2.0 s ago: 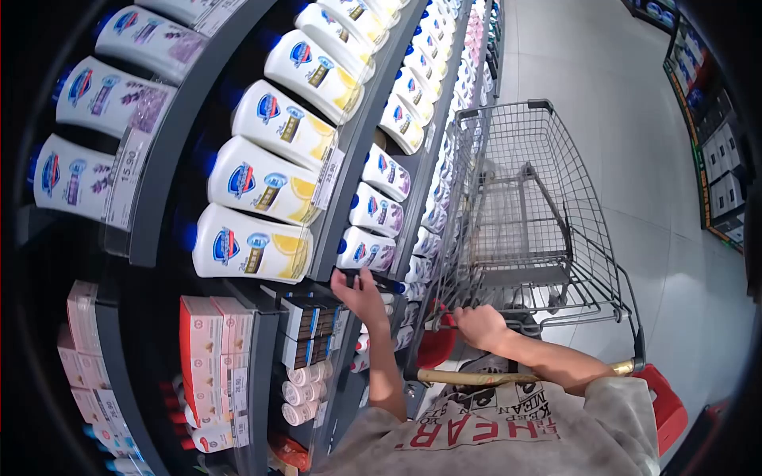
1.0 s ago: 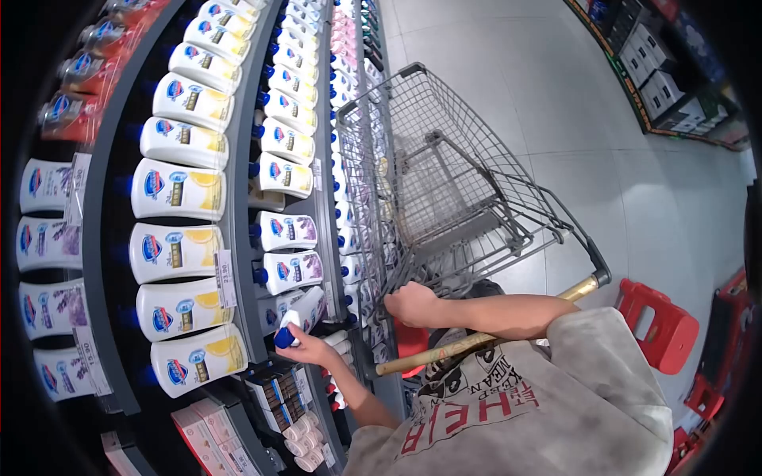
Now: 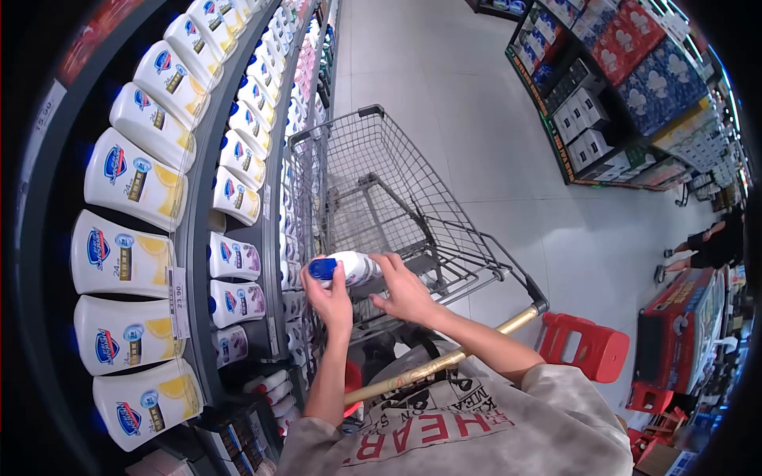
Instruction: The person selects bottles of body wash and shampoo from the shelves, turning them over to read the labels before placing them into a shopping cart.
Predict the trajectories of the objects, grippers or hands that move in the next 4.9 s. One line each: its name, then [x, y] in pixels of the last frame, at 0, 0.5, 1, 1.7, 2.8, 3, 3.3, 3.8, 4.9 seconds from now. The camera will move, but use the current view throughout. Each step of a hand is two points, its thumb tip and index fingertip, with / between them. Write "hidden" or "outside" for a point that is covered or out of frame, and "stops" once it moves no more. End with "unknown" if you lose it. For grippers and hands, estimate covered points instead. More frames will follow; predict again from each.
wire shopping cart: [387, 226] [387, 226] [381, 233] [375, 235] [382, 222] [379, 224] [381, 229] [384, 235] [378, 228]
white lavender Safeguard pump bottle: [348, 269] [364, 265] [349, 248] [339, 266] [344, 260] stops
white lavender Safeguard pump bottle: [236, 302] [236, 302] [236, 302] [236, 302] [236, 302] [236, 302] [239, 300] [231, 308] [377, 239]
left hand: [337, 265]/[324, 261] [369, 274]/[348, 255] [388, 298]/[385, 292] [383, 297]/[382, 291] [350, 283]/[342, 269] [270, 300]/[252, 294] [227, 299]/[216, 302] [253, 302]/[229, 309] [405, 298]/[396, 284]
right hand: [374, 296]/[375, 255] [360, 278]/[346, 251] [348, 259]/[344, 238] [344, 275]/[333, 257] [384, 299]/[371, 283] [380, 305]/[369, 296] [384, 298]/[374, 291] [382, 295]/[374, 290] [373, 238]/[382, 226]

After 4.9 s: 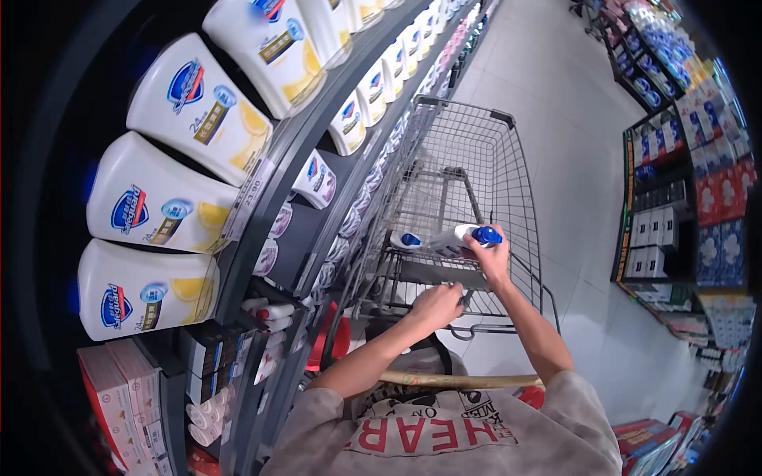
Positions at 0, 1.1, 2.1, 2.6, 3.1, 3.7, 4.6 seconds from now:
wire shopping cart: [452, 226] [440, 210] [446, 216] [465, 223] [479, 217] [475, 209] [501, 172]
white lavender Safeguard pump bottle: [462, 240] [439, 240] [443, 235] stops
left hand: [457, 309]/[456, 291] [454, 305]/[463, 292] [456, 299]/[459, 291] [423, 274]/[420, 256] [342, 246]/[333, 232] [365, 229]/[355, 217] [358, 144]/[319, 134]
right hand: [463, 239]/[474, 232] [432, 245]/[442, 234] [467, 273]/[467, 253] [449, 297]/[449, 273] [454, 292]/[454, 272] [442, 322]/[436, 288] [472, 247]/[450, 231]

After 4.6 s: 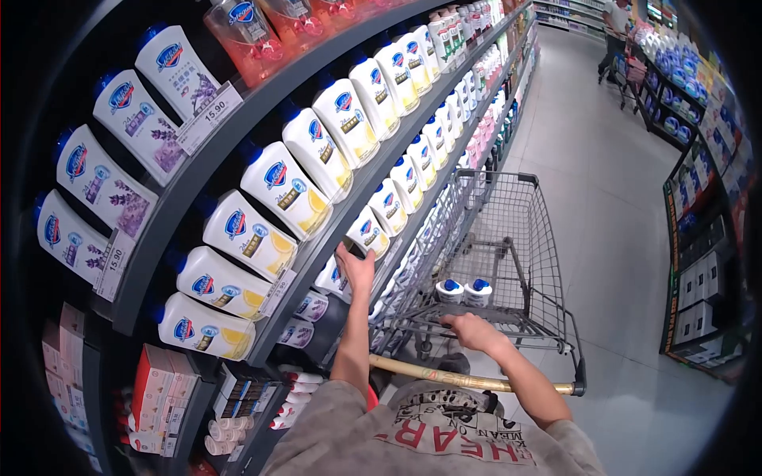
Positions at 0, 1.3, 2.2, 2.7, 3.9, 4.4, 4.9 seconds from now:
wire shopping cart: [488, 268] [462, 192] [497, 222] [496, 225] [498, 227] [495, 223] [495, 202]
white lemon Safeguard pump bottle: [368, 233] [456, 220] [522, 255] [515, 266] [517, 252] stops
white lemon Safeguard pump bottle: [388, 208] [388, 208] [388, 208] [388, 208] [389, 205] [390, 207] [475, 204]
left hand: [371, 250]/[342, 242] [451, 224]/[440, 198] [477, 272]/[477, 260] [479, 276]/[480, 264] [380, 208]/[363, 208] [399, 210]/[383, 203] [479, 203]/[474, 184]
right hand: [461, 335]/[443, 322] [456, 236]/[453, 196] [519, 259]/[521, 248] [514, 271]/[514, 258] [520, 263]/[522, 254] [491, 274]/[490, 259] [473, 195]/[484, 190]

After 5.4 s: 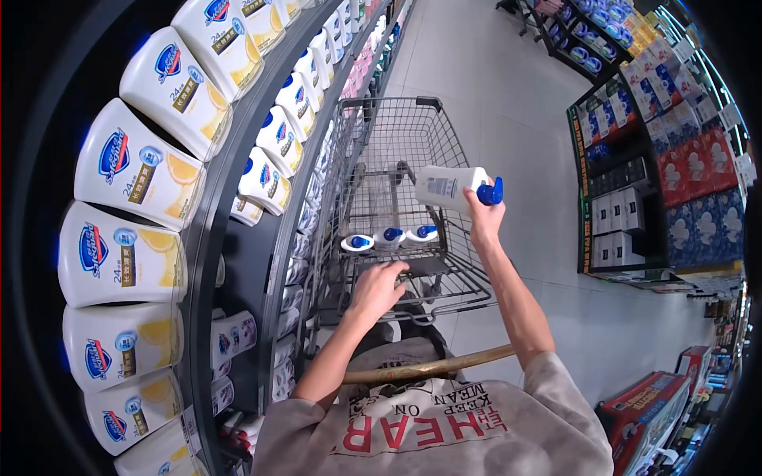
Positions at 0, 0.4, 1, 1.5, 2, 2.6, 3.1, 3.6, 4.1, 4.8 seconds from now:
wire shopping cart: [399, 220] [400, 211] [402, 204] [404, 206] [408, 204] [402, 196] [428, 162] [440, 152] [448, 129] [456, 109]
white lemon Safeguard pump bottle: [454, 188] [447, 219] [438, 238] [439, 240] [446, 209] stops
left hand: [403, 284]/[405, 267] [387, 289]/[389, 274] [386, 286]/[392, 271] [387, 288]/[389, 271] [395, 272]/[397, 252] [403, 246]/[405, 225] [361, 193]/[353, 183] [394, 205]/[385, 192] [419, 183]/[412, 169] [433, 162]/[429, 152]
right hand: [467, 187]/[478, 175] [445, 217]/[455, 200] [436, 232]/[448, 217] [440, 255]/[449, 248] [409, 303]/[409, 290] [412, 278]/[413, 270] [419, 244]/[417, 240] [437, 229]/[436, 227] [444, 213]/[443, 210] [452, 178]/[444, 171]

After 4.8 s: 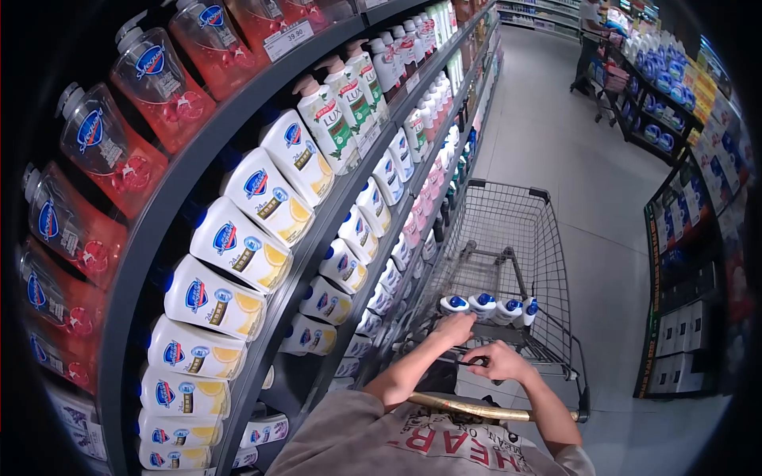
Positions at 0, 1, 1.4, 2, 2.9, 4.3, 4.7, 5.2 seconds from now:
wire shopping cart: [498, 283] [500, 232] [504, 214] [507, 187] [524, 174] [515, 182] [509, 185] [509, 185]
white and blue Safeguard pump bottle: [388, 178] [388, 178] [388, 178] [393, 170] [392, 181] [501, 161] [491, 184] [479, 194]
left hand: [471, 334]/[470, 321] [495, 248]/[493, 236] [505, 223]/[504, 212] [415, 158]/[391, 158] [409, 173]/[391, 164] [483, 185]/[473, 171] [479, 194]/[471, 182] [480, 193]/[473, 184]
right hand: [470, 371]/[466, 361] [493, 279]/[484, 270] [500, 247]/[492, 239] [509, 214]/[502, 208] [524, 193]/[517, 191] [502, 163]/[502, 156] [494, 186]/[493, 179] [485, 196]/[482, 187]

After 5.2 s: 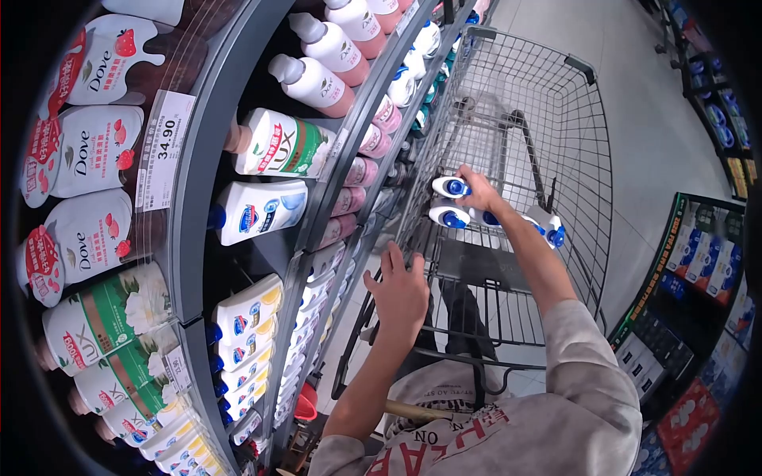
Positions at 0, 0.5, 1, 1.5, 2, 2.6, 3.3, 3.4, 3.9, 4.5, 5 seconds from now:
wire shopping cart: [506, 196] [509, 202] [512, 201] [538, 225] [574, 301] [513, 254] [490, 204] [491, 203] [490, 200] [495, 197] [499, 199]
white and blue Safeguard pump bottle: [261, 209] [261, 209] [264, 208] [265, 209] [314, 302] [529, 218] [491, 192] [491, 195] [488, 206] [494, 202] [491, 197]
left hand: [420, 280]/[413, 256] [420, 280]/[411, 253] [259, 228]/[212, 226] [271, 216]/[230, 214] [336, 324]/[285, 305] [467, 298]/[463, 268] [474, 323]/[488, 300] stops
right hand: [458, 200]/[457, 178] [468, 205]/[456, 184] [490, 197]/[481, 176] [443, 240]/[430, 215] [371, 359]/[343, 302] [520, 263]/[540, 214] [486, 208]/[491, 186] [487, 211]/[490, 190] [488, 222]/[488, 198] [502, 221]/[492, 190] [491, 211]/[487, 188]

